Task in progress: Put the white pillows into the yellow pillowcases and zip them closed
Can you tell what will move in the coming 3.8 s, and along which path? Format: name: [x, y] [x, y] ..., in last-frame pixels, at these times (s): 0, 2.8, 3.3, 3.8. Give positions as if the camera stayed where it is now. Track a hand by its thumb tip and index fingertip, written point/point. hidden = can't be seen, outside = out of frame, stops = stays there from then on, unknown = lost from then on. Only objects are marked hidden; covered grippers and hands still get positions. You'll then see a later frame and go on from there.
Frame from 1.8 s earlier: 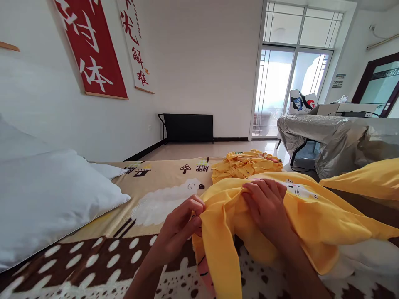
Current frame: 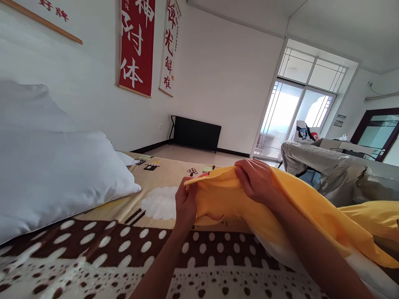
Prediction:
yellow rabbit-print pillowcase: [262, 209] [264, 230] [267, 232] [266, 227]
white zippered pillow: [290, 257] [347, 273] [352, 274] [352, 272]
left hand: [197, 183]/[198, 185] [206, 211]/[206, 217] [201, 198]/[201, 203] unknown
right hand: [238, 168]/[237, 173] [221, 202]/[223, 201] [219, 208]/[221, 207] [224, 194]/[224, 194]

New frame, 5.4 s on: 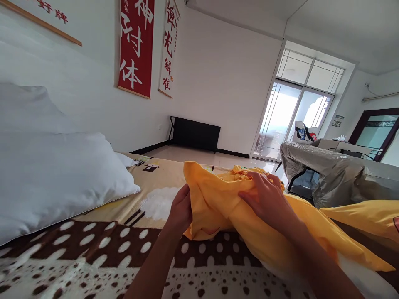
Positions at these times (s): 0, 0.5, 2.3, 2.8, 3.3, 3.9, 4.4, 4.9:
yellow rabbit-print pillowcase: [259, 224] [263, 216] [278, 223] [284, 222] [286, 223] [281, 224] [278, 226] [254, 219]
white zippered pillow: [343, 272] [316, 281] [353, 286] [356, 283] [360, 281] [347, 279] [344, 280] [313, 279]
right hand: [241, 191]/[246, 183] [262, 183]/[261, 180] [225, 202]/[216, 206] [233, 200]/[222, 207] [229, 190]/[226, 194] [224, 195]/[217, 200] [218, 204]/[209, 206] [268, 200]/[267, 204]

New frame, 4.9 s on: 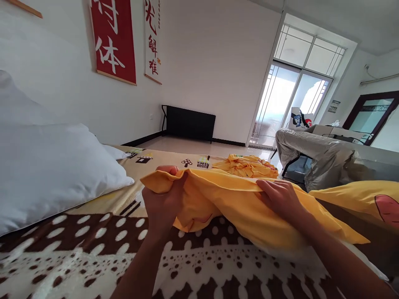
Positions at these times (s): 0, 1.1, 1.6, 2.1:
yellow rabbit-print pillowcase: [246, 204] [261, 119] [192, 213] [181, 215]
white zippered pillow: [299, 256] [326, 223] [308, 250] [259, 217]
left hand: [187, 172]/[178, 174] outside [165, 148]/[160, 149] [198, 183]/[199, 177]
right hand: [261, 187]/[259, 190] [337, 182]/[334, 181] [290, 168]/[283, 164] [230, 198]/[224, 185]

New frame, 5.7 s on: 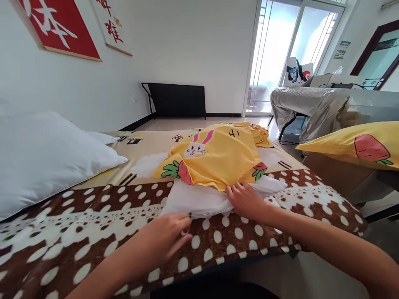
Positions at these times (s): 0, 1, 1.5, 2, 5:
yellow rabbit-print pillowcase: [218, 156] [220, 174] [211, 205] [213, 194] [213, 194]
left hand: [188, 234]/[184, 239] [164, 228]/[154, 246] unknown
right hand: [231, 203]/[232, 197] [291, 193]/[292, 200] [288, 244]/[290, 254] [254, 202]/[254, 208] [284, 212]/[280, 208]

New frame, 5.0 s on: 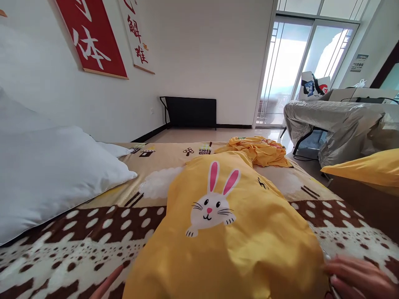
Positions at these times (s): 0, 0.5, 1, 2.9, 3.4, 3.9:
yellow rabbit-print pillowcase: [224, 224] [222, 202] [219, 175] [218, 169] stops
white zippered pillow: [252, 297] [252, 297] [252, 297] [238, 239] [225, 163] [225, 197]

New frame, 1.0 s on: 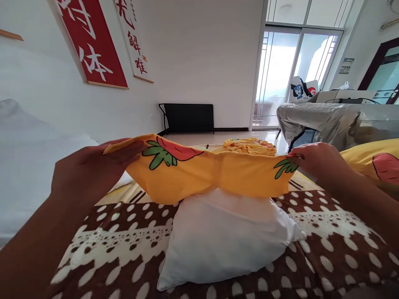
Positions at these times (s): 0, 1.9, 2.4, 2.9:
white zippered pillow: [224, 233] [227, 221] [207, 146] [208, 154]
right hand: [290, 157]/[291, 158] [283, 216]/[278, 206] [265, 141]/[265, 146] [249, 156]/[241, 159]

